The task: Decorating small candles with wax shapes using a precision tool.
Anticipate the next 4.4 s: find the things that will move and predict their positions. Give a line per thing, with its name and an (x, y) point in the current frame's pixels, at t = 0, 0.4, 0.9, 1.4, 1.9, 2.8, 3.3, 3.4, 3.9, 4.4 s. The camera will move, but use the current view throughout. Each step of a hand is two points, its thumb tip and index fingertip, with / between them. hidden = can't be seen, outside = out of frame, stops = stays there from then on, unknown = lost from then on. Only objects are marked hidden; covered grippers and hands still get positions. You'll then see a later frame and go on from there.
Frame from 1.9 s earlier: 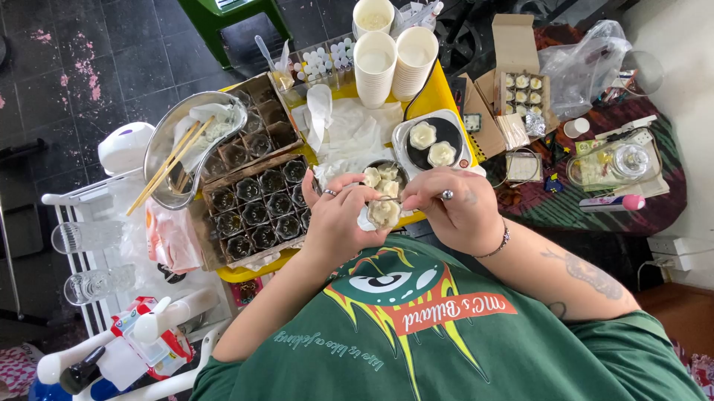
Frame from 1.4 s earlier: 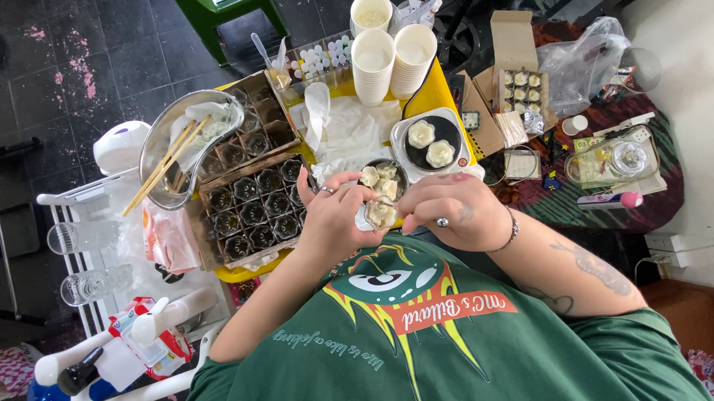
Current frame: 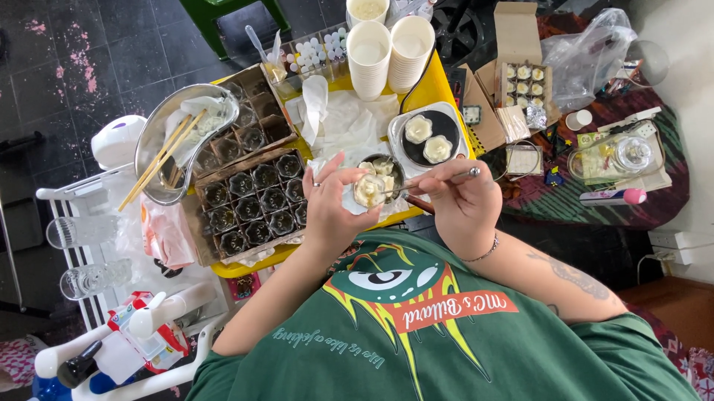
thin metal tool: (426, 184) (436, 191) (409, 146) (398, 175) (399, 174) (419, 170) (418, 169) (424, 169) (431, 154) (430, 160)
small glass candle with white wax flower: (367, 193) (373, 195) (370, 188) (368, 186) (369, 178) hidden hidden hidden hidden hidden
left hand: (378, 207)/(359, 178) (384, 208)/(367, 180) (374, 203)/(365, 176) (374, 203)/(365, 173) (367, 198)/(358, 174) (354, 183)/(357, 177) (355, 187)/(362, 168) (355, 189)/(362, 165) (354, 177)/(362, 161) (353, 179)/(357, 164)
right hand: (431, 179)/(441, 175) (433, 186)/(444, 186) (414, 132)/(423, 128) (399, 173)/(404, 170) (401, 172)/(403, 169) (430, 165)/(441, 163) (428, 165)/(440, 163) (435, 163)/(451, 161) (448, 145)/(460, 146) (452, 147)/(463, 150)

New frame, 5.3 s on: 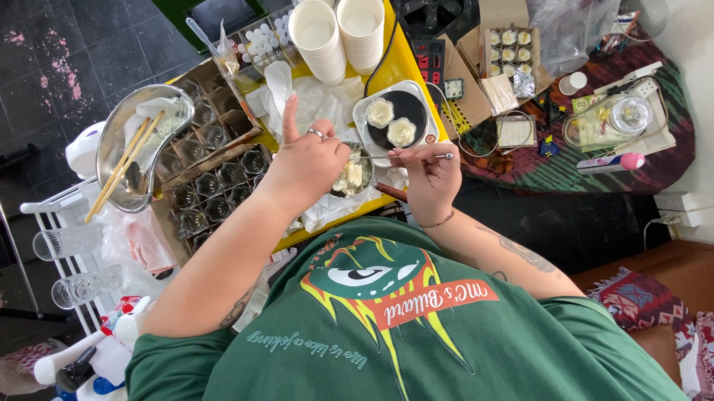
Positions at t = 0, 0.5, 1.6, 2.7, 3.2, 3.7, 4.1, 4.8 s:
thin metal tool: (402, 157) (394, 166) (409, 159) (371, 178) (362, 197) (380, 185) (395, 201) (404, 202)
small glass candle with white wax flower: hidden hidden (297, 171) (330, 165) (319, 167) (301, 163) (368, 126) (419, 105)
left hand: (328, 157)/(330, 160) (328, 157)/(330, 154) (280, 176)/(310, 151) (340, 177)/(323, 151) (336, 181)/(313, 153) (316, 179)/(299, 147) (372, 152)/(376, 103) (422, 126)/(429, 96)
right hand: (408, 154)/(421, 154) (398, 167)/(409, 167) (423, 150)/(432, 148) (377, 178)/(373, 189) (361, 194)/(364, 196) (376, 181)/(381, 186) (399, 207)/(390, 210) (414, 204)/(406, 208)

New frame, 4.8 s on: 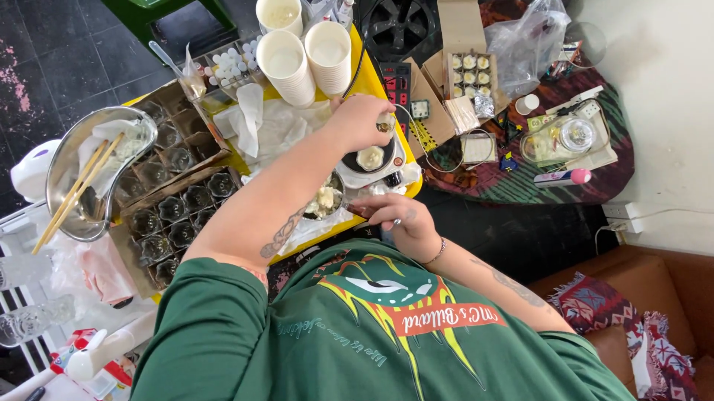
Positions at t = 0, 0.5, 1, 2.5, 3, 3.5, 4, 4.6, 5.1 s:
thin metal tool: (371, 216) (379, 194) (377, 194) (349, 192) (323, 208) (305, 217) (302, 208) (311, 203) (309, 206)
small glass candle with white wax flower: (338, 130) (338, 130) (338, 130) (276, 207) (286, 212) (287, 228) (292, 232) stops
left hand: (388, 141)/(394, 112) (398, 136)/(395, 112) (337, 158)/(346, 114) (298, 218)/(282, 189) (302, 225)/(289, 197) (307, 238)/(301, 210) (305, 248)/(301, 216) stops
right hand: (381, 218)/(374, 222) (409, 186)/(397, 189) (409, 186)/(398, 191) (393, 186)/(386, 179) (349, 204)/(348, 202) (315, 213)/(314, 215) (306, 197)/(308, 199) (323, 191)/(324, 191) (316, 196)/(316, 195)

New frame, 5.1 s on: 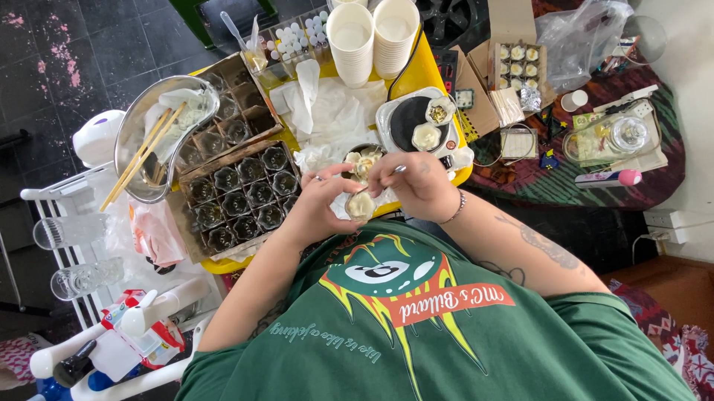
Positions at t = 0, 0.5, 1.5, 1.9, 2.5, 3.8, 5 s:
thin metal tool: (377, 183) (385, 181) (397, 169) (410, 160) (402, 159) (403, 176) (416, 161)
small glass candle with white wax flower: (357, 206) (354, 205) (352, 187) (349, 187) (349, 188) (353, 180) (356, 175)
left hand: (359, 225)/(356, 191) (360, 223)/(354, 192) (361, 197)/(342, 173) (360, 196)/(346, 173) (354, 203)/(341, 179) (360, 195)/(350, 171) (361, 195)/(352, 163)
right hand: (384, 173)/(385, 173) (393, 177)/(396, 175) (418, 156)/(416, 160) (440, 138)/(438, 141) (424, 148)/(421, 149) (430, 179)/(425, 174) (454, 156)/(444, 155)

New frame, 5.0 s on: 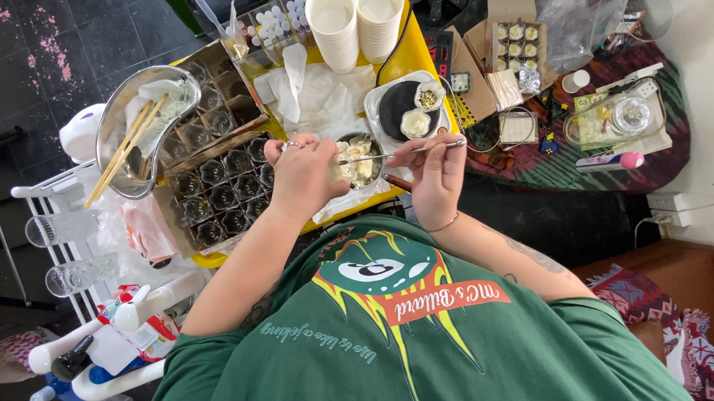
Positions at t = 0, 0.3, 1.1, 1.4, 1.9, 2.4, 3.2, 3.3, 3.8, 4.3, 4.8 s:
thin metal tool: (399, 154) (388, 167) (396, 156) (399, 153) (389, 175) (395, 161) (396, 155) (395, 154) (406, 150) (410, 152) (398, 146)
left hand: (346, 189)/(336, 157) (347, 188)/(336, 158) (338, 181)/(333, 154) (335, 177)/(333, 148) (330, 186)/(333, 159) stops
right hand: (438, 147)/(428, 146) (414, 163)/(408, 163) (425, 152)/(418, 151) (430, 150)/(424, 150) (401, 180)/(397, 181) (420, 151)/(416, 153) (421, 145)/(415, 148) (420, 144)/(416, 147) (439, 139)/(432, 143) (451, 141)/(441, 145) (431, 140)/(426, 139)

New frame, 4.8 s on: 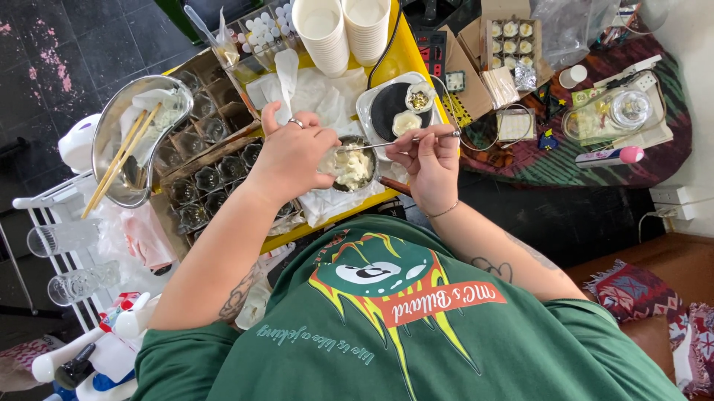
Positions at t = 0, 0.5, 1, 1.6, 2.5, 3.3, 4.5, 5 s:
thin metal tool: (396, 143) (397, 148) (402, 149) (396, 163) (400, 175) (394, 169) stops
right hand: (429, 136)/(423, 135) (432, 142)/(429, 139) (440, 145)/(432, 142) (416, 168)/(411, 166) (409, 175)/(403, 177) (416, 170)/(411, 170) stops

